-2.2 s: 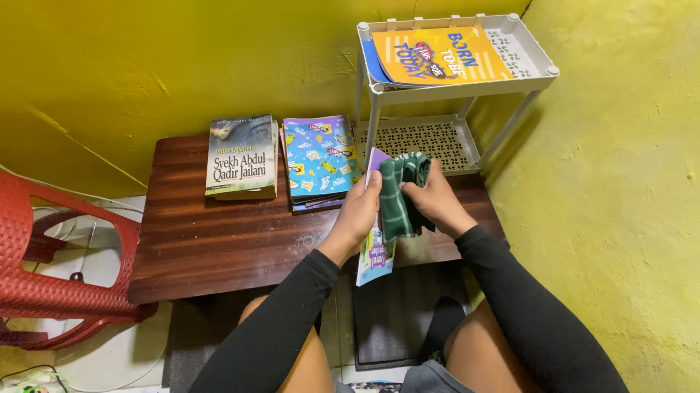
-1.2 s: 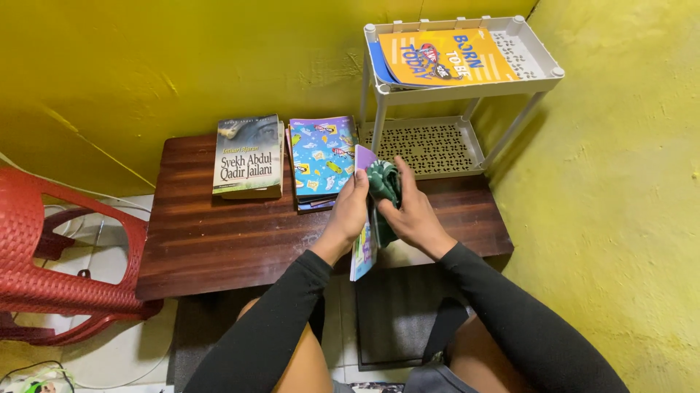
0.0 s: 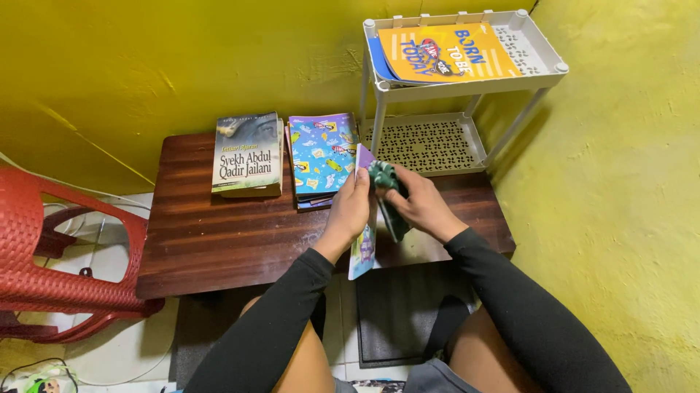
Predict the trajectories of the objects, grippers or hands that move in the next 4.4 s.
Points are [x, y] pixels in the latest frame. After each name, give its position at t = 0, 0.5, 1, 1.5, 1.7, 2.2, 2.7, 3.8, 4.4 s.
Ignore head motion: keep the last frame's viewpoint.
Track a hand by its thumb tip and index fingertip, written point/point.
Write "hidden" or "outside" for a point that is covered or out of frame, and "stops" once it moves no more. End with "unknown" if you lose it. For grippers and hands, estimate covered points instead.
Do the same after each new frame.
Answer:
green checked cloth: [389, 198] [383, 216] [394, 202] [391, 203] [386, 202] [394, 196] [398, 189] [384, 220] [397, 202]
left hand: [366, 166]/[367, 166] [359, 163]/[359, 161] [373, 168]/[370, 165] [365, 161]/[367, 157] [363, 162]/[368, 158] [372, 172]/[380, 167] [377, 175]/[387, 178] [375, 170]/[381, 171] [380, 175]/[384, 171]
right hand: [385, 189]/[381, 166] [379, 211]/[377, 191] [390, 193]/[390, 178] [393, 191]/[383, 175] [392, 197]/[378, 175] [399, 190]/[392, 163] [396, 182]/[401, 155] [383, 221]/[380, 192] [399, 202]/[397, 173]

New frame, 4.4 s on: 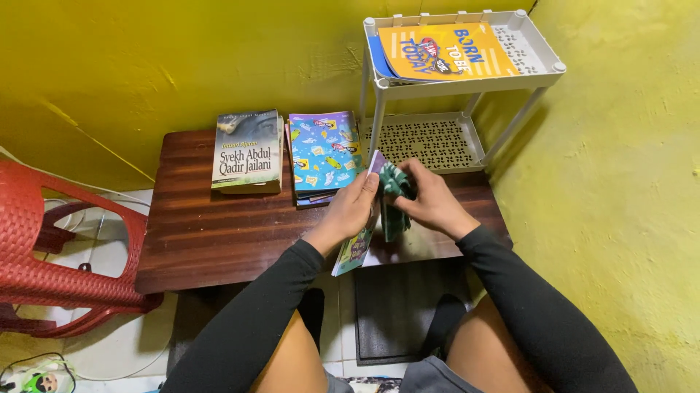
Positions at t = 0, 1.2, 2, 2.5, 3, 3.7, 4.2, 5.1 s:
green checked cloth: [395, 200] [384, 217] [383, 216] [387, 211] [392, 196] [390, 202] [383, 216] [387, 212]
right hand: [398, 199]/[396, 171] [385, 216]/[382, 189] [383, 217]/[376, 188] [389, 211]/[384, 182] [395, 197]/[393, 169] [392, 204]/[389, 174] [386, 217]/[380, 190] [390, 214]/[384, 186]

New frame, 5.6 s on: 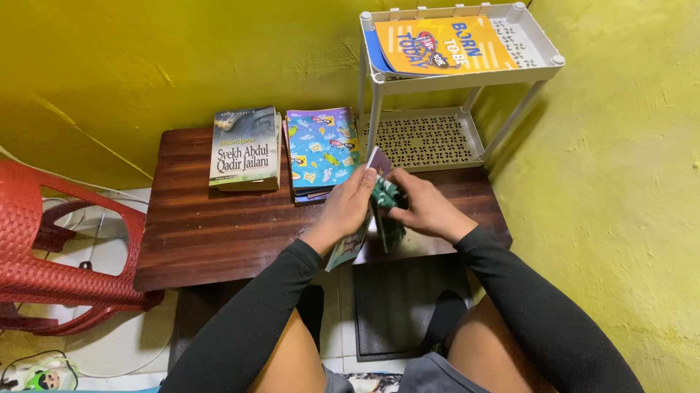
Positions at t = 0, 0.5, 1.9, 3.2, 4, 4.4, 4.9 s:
green checked cloth: [388, 211] [395, 195] [386, 191] [385, 205] [389, 194] [386, 206] [396, 190]
left hand: [368, 166]/[373, 162] [375, 167]/[382, 163] [372, 167]/[382, 159] [372, 168]/[381, 164] [371, 169]/[379, 163] [377, 168]/[381, 161] [381, 171]/[385, 162]
right hand: [389, 211]/[384, 184] [398, 195]/[396, 168] [390, 193]/[389, 163] [387, 205]/[383, 176] [392, 194]/[390, 165] [387, 206]/[385, 177] [399, 189]/[399, 161]

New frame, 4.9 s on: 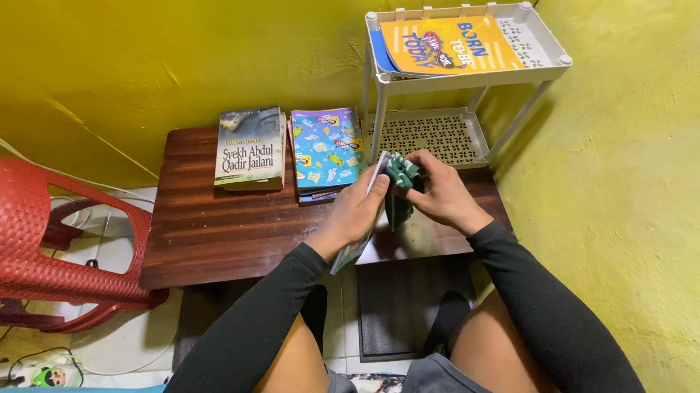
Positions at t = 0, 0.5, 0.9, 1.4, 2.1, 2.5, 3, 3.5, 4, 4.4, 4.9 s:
green checked cloth: [400, 190] [389, 212] [396, 197] [387, 207] [383, 211] [393, 200] [398, 186] [391, 210] [390, 211] [396, 193] [387, 226]
right hand: [404, 188]/[404, 161] [392, 211]/[384, 183] [395, 199]/[393, 169] [388, 207]/[383, 178] [385, 211]/[381, 181] [393, 199]/[395, 172] [399, 187]/[403, 159] [389, 210]/[384, 181] [391, 210]/[387, 181] [398, 195]/[397, 164] [381, 222]/[372, 192]

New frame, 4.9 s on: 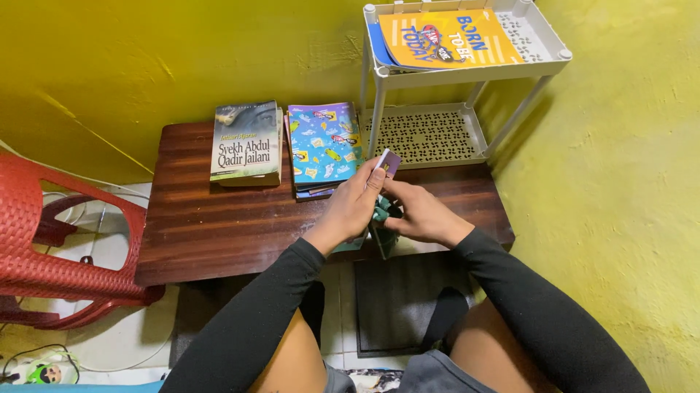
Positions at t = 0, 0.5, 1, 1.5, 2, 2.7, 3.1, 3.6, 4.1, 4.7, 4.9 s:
thin purple and teal cartoon notebook: [367, 206] [363, 212] [366, 207] [365, 209] [368, 205] [396, 182] [393, 176] [379, 192] [377, 209] [387, 212] [388, 215]
green checked cloth: [385, 223] [401, 183] [388, 203] [385, 210] [391, 210] [439, 175] [428, 171] [400, 181] [387, 196] [414, 209] [400, 200]
left hand: [381, 166]/[386, 156] [388, 170]/[395, 160] [373, 163]/[380, 157] [371, 159]/[378, 156] [380, 167]/[387, 172] [381, 185]/[380, 163] [363, 172]/[348, 124] [372, 186]/[371, 147] [368, 193]/[360, 179] [383, 182]/[373, 174] [386, 183]/[372, 171]
right hand: [379, 219]/[370, 189] [402, 182]/[405, 154] [388, 201]/[383, 173] [384, 207]/[379, 178] [392, 208]/[384, 181] [436, 157]/[443, 142] [426, 149]/[432, 144] [397, 172]/[405, 148] [381, 183]/[380, 159] [400, 196]/[408, 177] [393, 190]/[396, 162]

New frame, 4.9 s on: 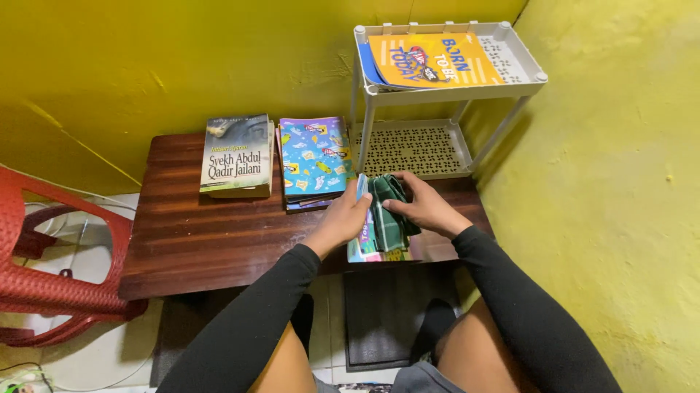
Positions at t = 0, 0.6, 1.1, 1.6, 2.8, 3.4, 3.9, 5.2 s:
green checked cloth: [390, 212] [401, 223] [408, 211] [380, 213] [393, 216] [397, 216] [381, 208] [386, 218]
left hand: [376, 196]/[363, 183] [366, 196]/[366, 188] [362, 186]/[366, 176] [363, 187]/[352, 178] [360, 211]/[356, 179] [352, 209]/[358, 176] [361, 209]/[356, 178] [355, 213]/[357, 181]
right hand: [383, 202]/[386, 175] [385, 221]/[396, 194] [394, 197]/[413, 188] [362, 224]/[369, 168] [378, 218]/[396, 190] [388, 213]/[397, 191] [377, 207]/[384, 181] [380, 224]/[377, 188]

